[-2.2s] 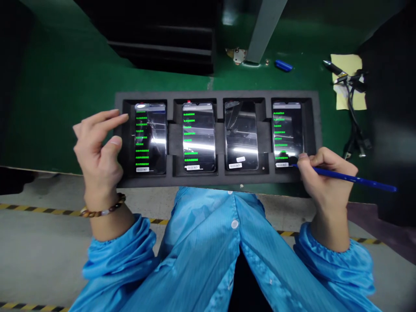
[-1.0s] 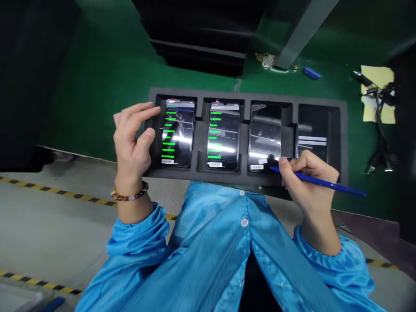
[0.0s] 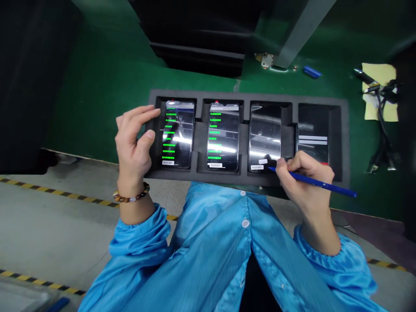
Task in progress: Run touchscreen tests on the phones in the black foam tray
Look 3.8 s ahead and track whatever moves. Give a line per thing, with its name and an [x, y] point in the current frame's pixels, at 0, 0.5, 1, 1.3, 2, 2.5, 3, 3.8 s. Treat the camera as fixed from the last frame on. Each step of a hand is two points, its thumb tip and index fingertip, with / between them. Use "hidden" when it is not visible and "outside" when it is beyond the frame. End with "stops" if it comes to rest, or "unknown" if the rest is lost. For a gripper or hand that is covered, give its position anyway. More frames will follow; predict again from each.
blue pen-like stylus: [313, 181] [280, 180] [275, 179] [278, 179] [258, 184] [230, 185] [225, 184] [224, 183]
left hand: [155, 130]/[162, 112] [162, 146]/[174, 127] [161, 145]/[175, 127] [163, 145]/[174, 127] [164, 149]/[180, 134] [181, 150]/[195, 144] [183, 149]/[194, 135] [181, 149]/[191, 133]
right hand: [278, 162]/[295, 180] [245, 163]/[265, 174] [244, 164]/[263, 178] [248, 162]/[266, 178] [225, 165]/[245, 174] [203, 174]/[222, 183] [199, 173]/[218, 182] [200, 173]/[218, 182]

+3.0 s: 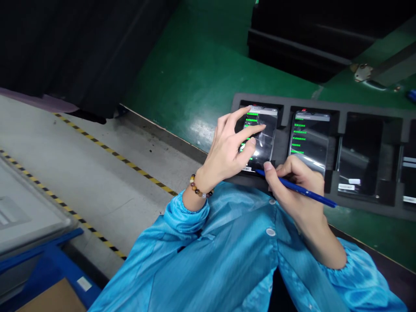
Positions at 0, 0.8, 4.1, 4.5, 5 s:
left hand: [257, 139]/[265, 129] [256, 139]/[263, 126] [297, 130]/[295, 92] [307, 141]/[312, 104] [295, 147]/[303, 137]

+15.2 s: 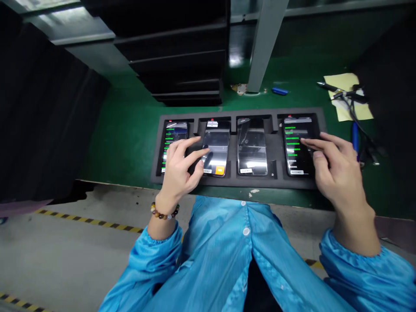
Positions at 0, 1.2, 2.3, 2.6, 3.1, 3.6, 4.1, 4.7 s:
left hand: [201, 161]/[210, 151] [223, 133]/[221, 112] [182, 153]/[183, 147] [220, 135]/[215, 111] [212, 129]/[205, 106] [195, 157]/[204, 149] [202, 148]/[210, 132] [169, 162]/[178, 152]
right hand: [319, 154]/[306, 142] [306, 136]/[304, 128] [308, 163]/[310, 142] [308, 159]/[312, 138] [310, 159]/[314, 138] [307, 161]/[296, 150] [303, 144]/[295, 130] [311, 170]/[298, 159]

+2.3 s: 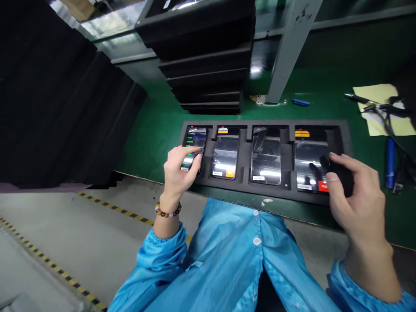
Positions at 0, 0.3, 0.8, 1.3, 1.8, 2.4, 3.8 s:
left hand: [202, 155]/[203, 150] [237, 142]/[234, 120] [230, 135]/[226, 114] [212, 161]/[221, 154] [219, 152]/[228, 138] [190, 162]/[198, 155] [199, 160]/[210, 146]
right hand: [329, 177]/[333, 156] [329, 173]/[336, 151] [332, 173]/[338, 151] [329, 175]/[316, 163] [325, 156]/[317, 142] [332, 185]/[318, 172] [327, 185]/[315, 173]

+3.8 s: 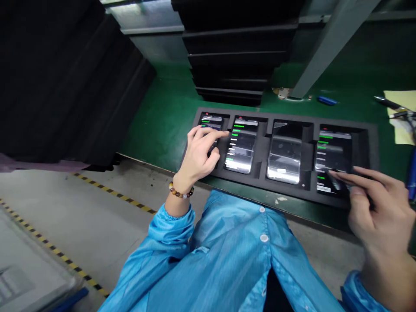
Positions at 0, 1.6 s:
left hand: [215, 150]/[227, 136] [186, 155]/[197, 149]
right hand: [350, 188]/[337, 174] [279, 175]/[265, 164]

